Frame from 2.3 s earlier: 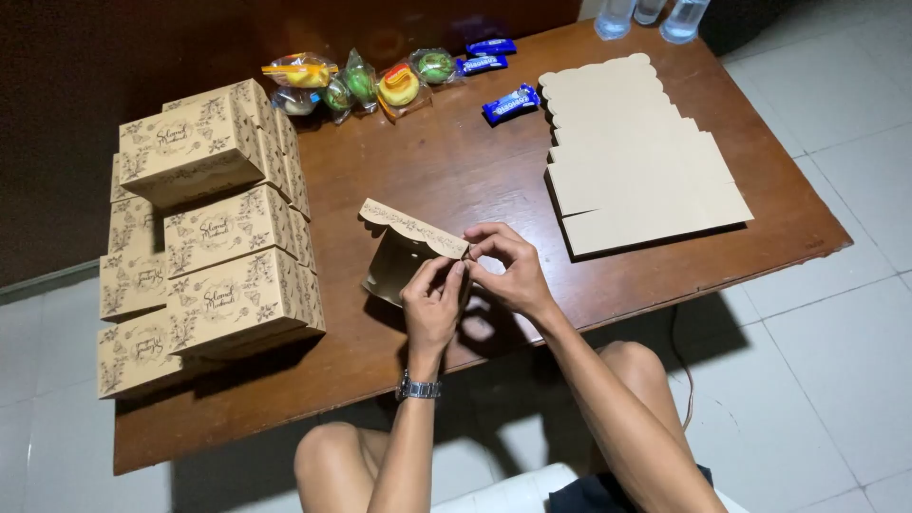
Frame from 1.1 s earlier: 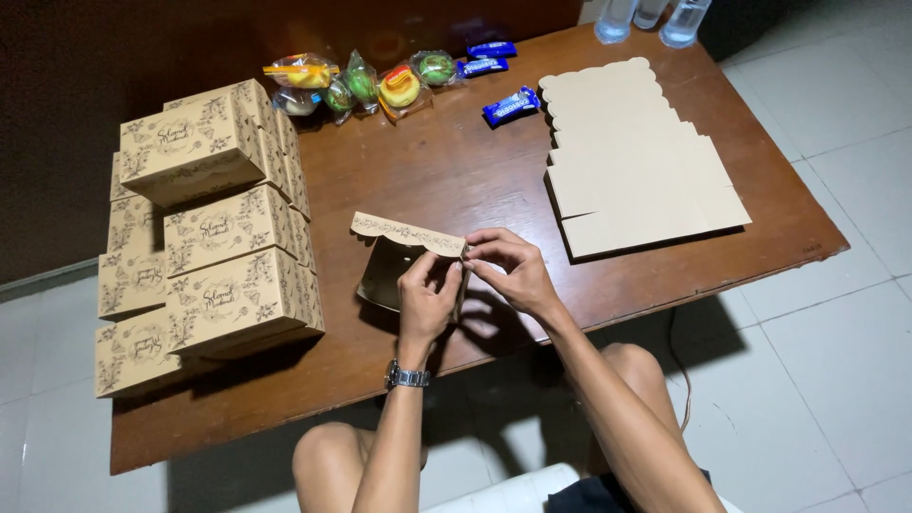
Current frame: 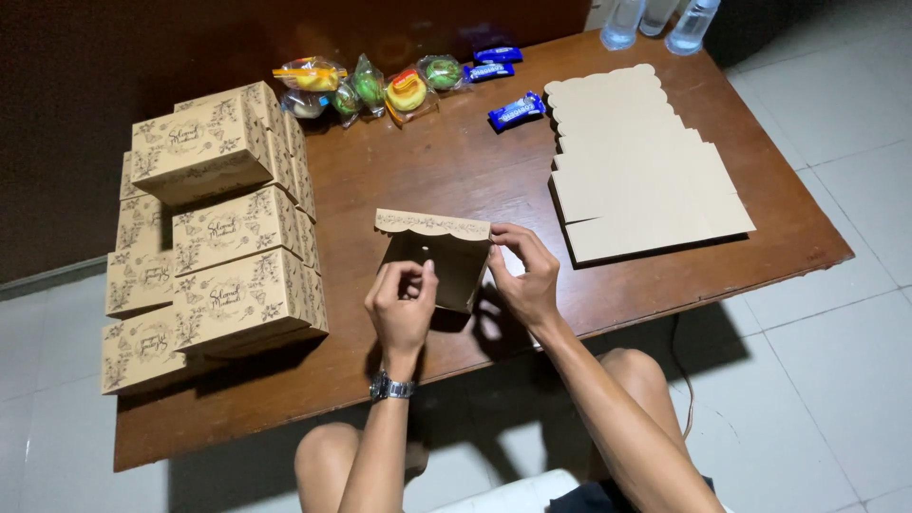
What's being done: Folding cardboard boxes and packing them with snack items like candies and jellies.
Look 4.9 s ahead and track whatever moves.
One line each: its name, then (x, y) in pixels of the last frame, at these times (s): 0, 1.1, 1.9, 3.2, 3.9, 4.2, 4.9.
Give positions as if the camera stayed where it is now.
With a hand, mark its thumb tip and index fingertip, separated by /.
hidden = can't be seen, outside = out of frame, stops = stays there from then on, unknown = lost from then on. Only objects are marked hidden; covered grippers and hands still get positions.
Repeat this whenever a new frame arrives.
printed cardboard box: (433, 259) (458, 284) (430, 276) (452, 288) (459, 289) stops
left hand: (426, 262)/(423, 273) (489, 313)/(495, 308) (474, 254)/(475, 250) (405, 307)/(365, 271) (428, 297)/(420, 273) (425, 280)/(421, 270) (414, 281)/(418, 280)
right hand: (493, 245)/(493, 240) (493, 241)/(491, 235) (491, 245)/(488, 240) (504, 240)/(503, 247) (495, 267)/(482, 240) (488, 260)/(484, 254) (494, 251)/(491, 260)

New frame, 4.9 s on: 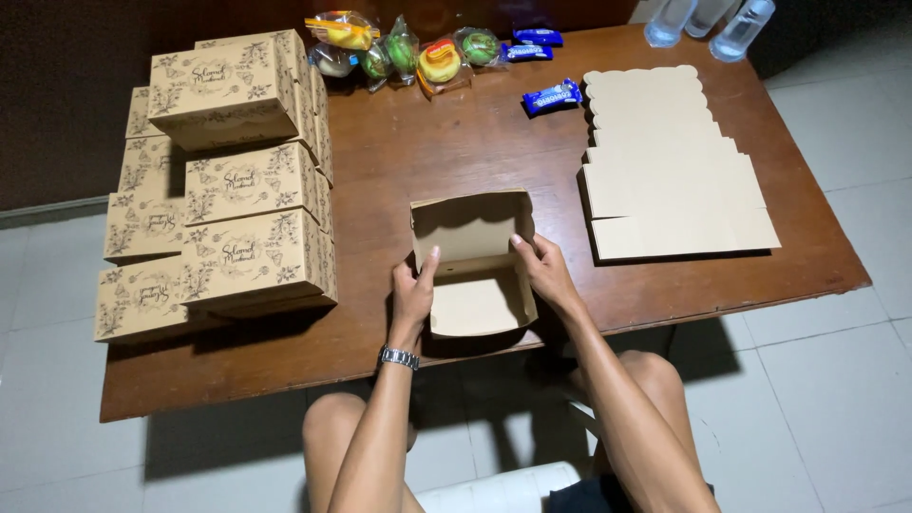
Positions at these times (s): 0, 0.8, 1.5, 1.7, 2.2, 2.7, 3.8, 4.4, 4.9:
blue snack packet: (537, 37) (537, 37) (537, 37) (537, 37) (537, 37) (537, 37) (537, 37) (536, 45) (561, 17)
left hand: (434, 260)/(437, 260) (444, 252)/(397, 232) (455, 270)/(464, 262) (445, 271)/(455, 264) (437, 268)/(441, 264) (424, 262)/(400, 236) (381, 252)/(393, 239) (385, 251)/(402, 243) (398, 242)/(409, 238)
right hand: (518, 240)/(513, 248) (490, 268)/(477, 253) (496, 265)/(487, 255) (503, 262)/(497, 256) (516, 261)/(509, 252) (505, 245)/(507, 228) (518, 59)/(521, 43) (551, 66)/(542, 40) (571, 32)/(569, 8)

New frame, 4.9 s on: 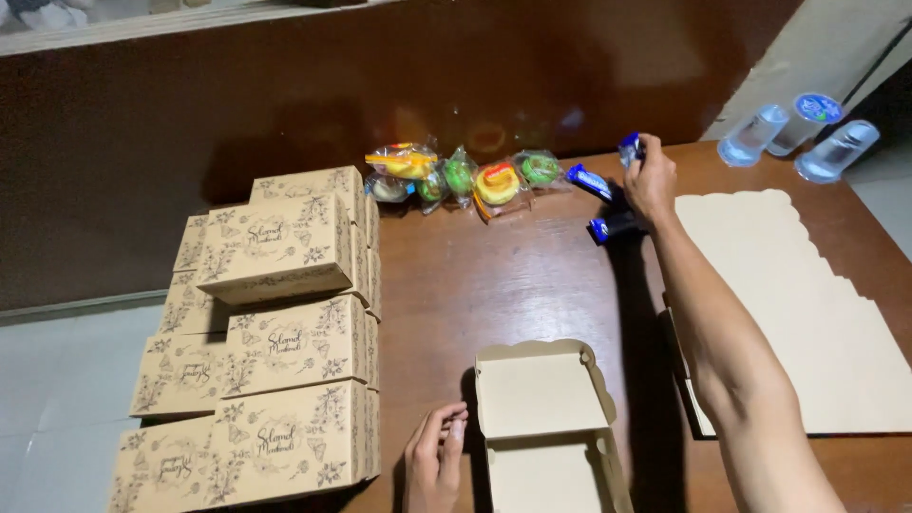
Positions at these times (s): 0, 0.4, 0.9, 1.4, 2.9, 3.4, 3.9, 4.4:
printed cardboard box: (547, 432) (551, 439) (549, 431) (548, 433) (552, 438) (559, 449) (560, 457) (561, 449)
blue snack packet: (631, 150) (603, 306) (541, 493) (520, 496) (514, 499) stops
green cake in clear wrapper: (539, 170) (539, 170) (539, 170) (539, 170) (539, 170) (539, 170) (534, 172) (566, 202)
left hand: (456, 424)/(467, 408) (488, 440)/(480, 409) (498, 466)/(483, 442) (498, 466)/(478, 447) (497, 471)/(470, 454) (492, 462)/(479, 439) (483, 456)/(477, 441) (503, 471)/(478, 439)
right hand: (640, 161)/(637, 137) (611, 293)/(606, 289) (543, 474)/(543, 459) (521, 488)/(531, 463) (531, 488)/(524, 468) (555, 218)/(545, 212) (539, 195)/(530, 161) (581, 196)/(582, 190)

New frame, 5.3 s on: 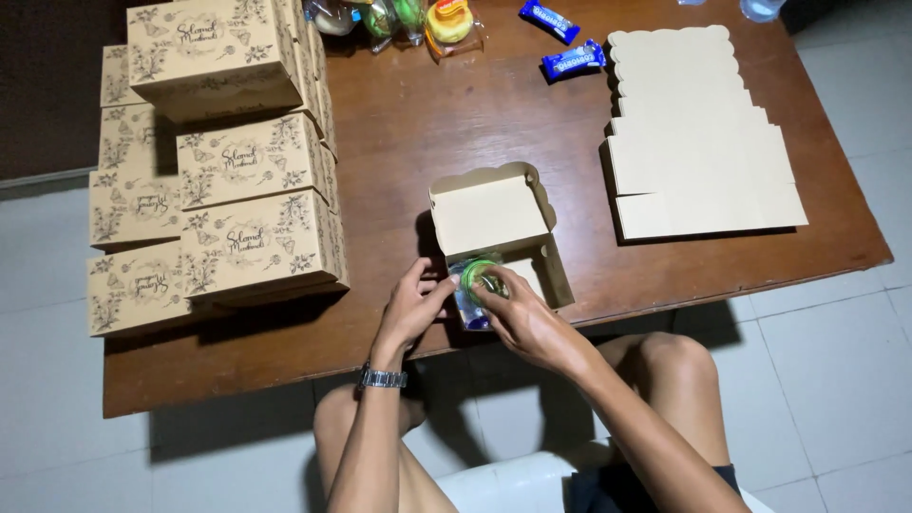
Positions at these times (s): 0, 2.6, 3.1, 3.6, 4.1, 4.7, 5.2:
printed cardboard box: (499, 247) (482, 273) (494, 250) (495, 245) (491, 243) (493, 243) (499, 246)
sealed plastic water cup: hidden outside (669, 67) (529, 264) (521, 275) (524, 271) (530, 277)
left hand: (458, 281)/(444, 266) (438, 316)/(421, 287) (462, 269)/(424, 260) (482, 275)/(430, 255) (477, 280)/(431, 253) (474, 276)/(434, 255) (448, 227)/(429, 220)
right hand: (487, 313)/(466, 290) outside (716, 18)/(709, 22) (517, 276)/(527, 220) (521, 291)/(529, 256) (520, 299)/(531, 261) (556, 211)/(558, 204)

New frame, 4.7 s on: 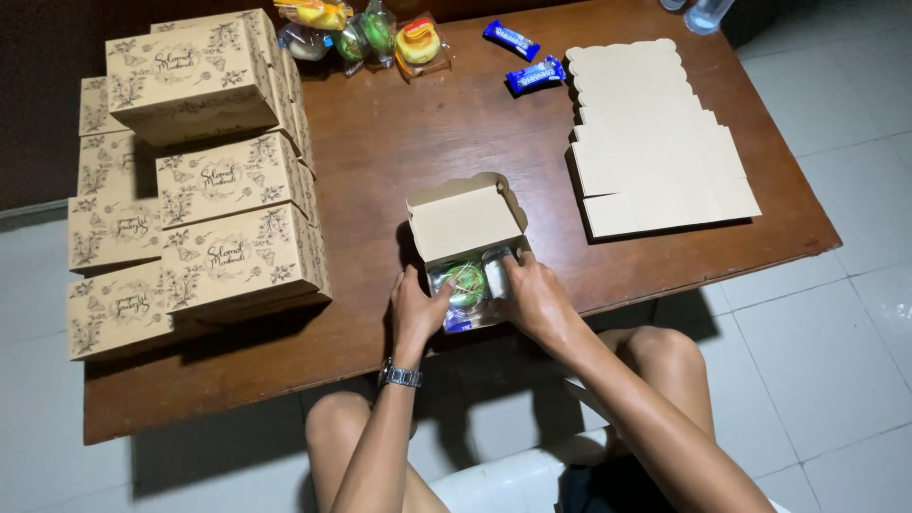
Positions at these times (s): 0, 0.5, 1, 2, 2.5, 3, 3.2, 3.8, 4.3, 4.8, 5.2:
printed cardboard box: (469, 252) (473, 254) (474, 253) (488, 282) (483, 284) (472, 254) (467, 240) stops
left hand: (451, 286)/(412, 268) (422, 238)/(404, 233) (423, 260)/(403, 228) (420, 298)/(432, 277) (452, 299)/(423, 291) (436, 275)/(407, 263) (432, 266)/(415, 251) (481, 275)/(479, 241) (461, 280)/(456, 248) (429, 277)/(404, 248) (444, 272)/(424, 251)
right hand: (498, 305)/(507, 268) (526, 218)/(528, 211) (520, 219)/(519, 198) (548, 244)/(528, 236) (535, 280)/(535, 269) (527, 249)/(531, 228) (524, 243)/(519, 220) (483, 279)/(477, 236) (503, 271)/(494, 241) (529, 246)/(524, 226) (519, 249)/(509, 236)

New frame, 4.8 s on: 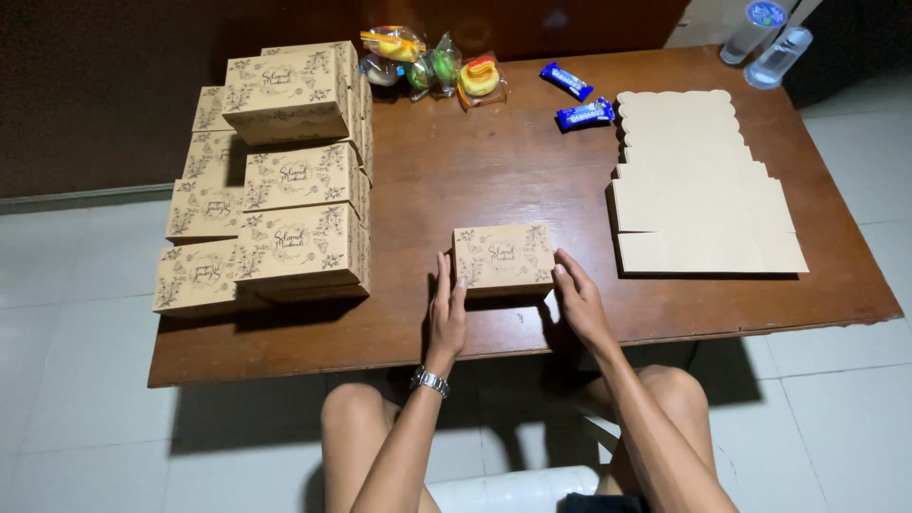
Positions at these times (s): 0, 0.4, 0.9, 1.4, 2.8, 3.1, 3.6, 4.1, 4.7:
printed cardboard box: (503, 259) (505, 259) (495, 260) (392, 195) (284, 154) stops
left hand: (461, 281)/(443, 253) (476, 278)/(460, 258) (461, 272)/(441, 257) (339, 209)/(323, 199) (231, 155)/(228, 158) (234, 164)/(215, 154) (477, 322)/(483, 314) (471, 315)/(475, 308) (470, 312)/(477, 307)
right hand: (560, 266)/(558, 247) (550, 268)/(543, 255) (536, 266)/(540, 255) (541, 269)/(529, 257) (528, 278)/(523, 269) (522, 281)/(522, 270) (619, 252)/(636, 245) (633, 257)/(632, 258) (656, 250)/(654, 249)

